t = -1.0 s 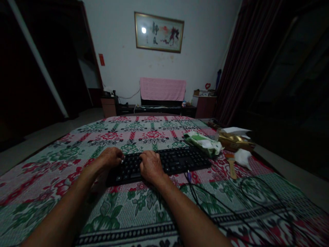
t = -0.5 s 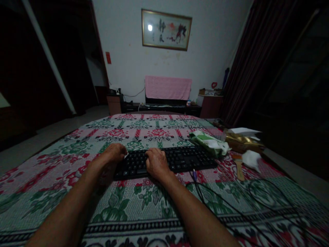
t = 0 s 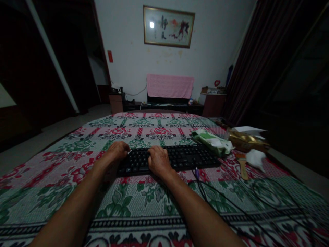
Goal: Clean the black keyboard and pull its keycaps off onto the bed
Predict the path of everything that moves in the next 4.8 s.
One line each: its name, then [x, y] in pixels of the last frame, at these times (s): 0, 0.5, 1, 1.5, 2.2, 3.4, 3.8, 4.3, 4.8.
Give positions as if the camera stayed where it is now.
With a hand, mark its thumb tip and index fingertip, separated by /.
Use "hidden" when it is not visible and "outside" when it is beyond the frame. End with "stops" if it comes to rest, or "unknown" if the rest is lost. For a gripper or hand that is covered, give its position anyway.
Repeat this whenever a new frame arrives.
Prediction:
right hand: [151, 157]/[148, 153] [147, 176]/[146, 153] [145, 171]/[145, 154] [141, 172]/[144, 154] stops

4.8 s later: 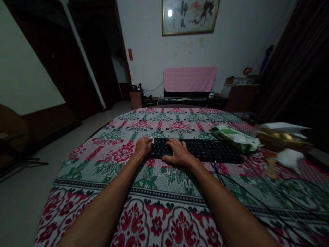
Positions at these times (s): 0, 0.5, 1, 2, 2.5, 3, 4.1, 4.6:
small crumpled white wipe: [152, 141] [156, 142] [156, 141] [157, 143] [155, 139] [155, 142] [159, 150] [157, 153]
left hand: [150, 142]/[153, 141] [154, 142]/[157, 142] [153, 142]/[156, 141] [154, 144]/[157, 143] [153, 141]/[155, 139] [153, 144]/[156, 142] [155, 152]/[159, 151] [153, 154]/[158, 155]

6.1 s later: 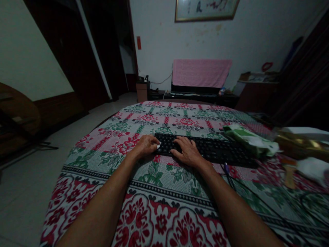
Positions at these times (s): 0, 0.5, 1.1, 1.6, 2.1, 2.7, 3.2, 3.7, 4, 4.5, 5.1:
black keyboard: [200, 149] [200, 149] [200, 149] [200, 149] [200, 149] [199, 148] [199, 149] [199, 149] [199, 149] [196, 149] [192, 148]
small crumpled white wipe: [158, 145] [158, 141] [160, 138] [161, 136] [162, 134] [160, 133] [162, 134] [164, 134] [167, 135] [177, 140] [206, 141]
left hand: [154, 145]/[159, 144] [155, 141]/[158, 140] [156, 140]/[160, 139] [158, 137]/[161, 138] [160, 136]/[164, 135] [156, 135]/[161, 134] [159, 135]/[163, 135] [161, 137]/[165, 137] [166, 135]/[169, 130] [178, 140]/[178, 133] [181, 138]/[181, 133]
right hand: [173, 151]/[173, 143] [173, 150]/[174, 143] [172, 150]/[173, 143] [172, 150]/[174, 142] [172, 150]/[174, 142] [173, 151]/[174, 142] [173, 151]/[174, 142] [172, 150]/[174, 142] [175, 147]/[174, 139] [180, 142]/[177, 140] [209, 141]/[207, 142]

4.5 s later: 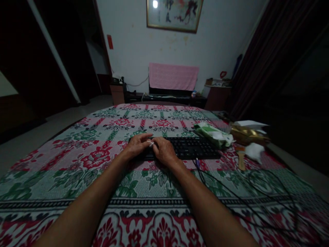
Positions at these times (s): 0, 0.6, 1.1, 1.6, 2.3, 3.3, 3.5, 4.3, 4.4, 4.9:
black keyboard: [171, 149] [168, 149] [166, 149] [168, 149] [170, 149] [169, 149] [168, 149] [164, 148] [165, 148] [162, 149]
small crumpled white wipe: [151, 143] [179, 140] [193, 141] [208, 134] [236, 142] [238, 145] stops
left hand: [152, 142]/[153, 135] [156, 139]/[156, 135] [161, 141]/[161, 139] [161, 142]/[162, 140] [174, 151]/[172, 143] [174, 160]/[172, 140] [170, 161]/[169, 138] [162, 158]/[164, 137] stops
right hand: [154, 144]/[152, 143] [182, 140]/[181, 140] [197, 142]/[190, 139] [212, 136]/[206, 132] [233, 144]/[233, 142] [198, 141]/[194, 137] [196, 142]/[195, 140] [205, 139]/[201, 137] [208, 140]/[204, 139] [215, 150]/[211, 147]

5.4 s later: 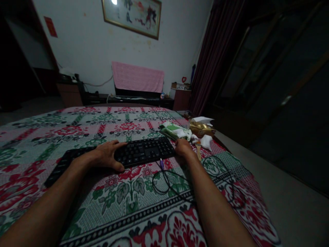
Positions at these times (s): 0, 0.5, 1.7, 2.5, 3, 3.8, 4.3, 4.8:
black keyboard: [123, 156] [124, 156] [122, 156] [122, 161] [121, 165] [126, 164] [126, 165] [129, 167]
wire keycap puller: hidden hidden hidden [146, 140] [146, 143] [149, 142] [150, 143] [152, 144]
left hand: [121, 168]/[126, 144] [121, 168]/[127, 144] [131, 172]/[133, 143] [132, 173]/[135, 144] [135, 182]/[138, 148] [137, 179]/[141, 147] [135, 182]/[140, 149] [140, 186]/[144, 151]
right hand: [177, 149]/[175, 147] [171, 143]/[170, 141] [154, 138]/[149, 137] [149, 139]/[145, 139] [148, 143]/[145, 143] [151, 140]/[147, 141] [153, 143]/[148, 142] [155, 144]/[151, 145]

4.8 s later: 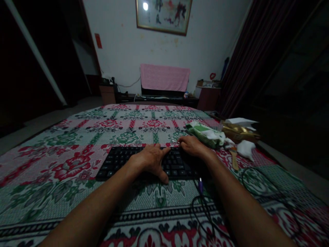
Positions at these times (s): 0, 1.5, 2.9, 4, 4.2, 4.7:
wire keycap puller: [178, 143] [162, 141] [167, 137] [172, 129] [171, 130] [161, 137]
left hand: [168, 184]/[171, 149] [159, 126]/[158, 129] [164, 141]/[164, 145] [155, 183]/[160, 146] [155, 183]/[159, 146] [147, 187]/[153, 148]
right hand: [183, 143]/[177, 143] [164, 142]/[158, 144] [169, 131]/[166, 129] [172, 123]/[173, 126] [171, 123]/[172, 127] [163, 130]/[163, 134]

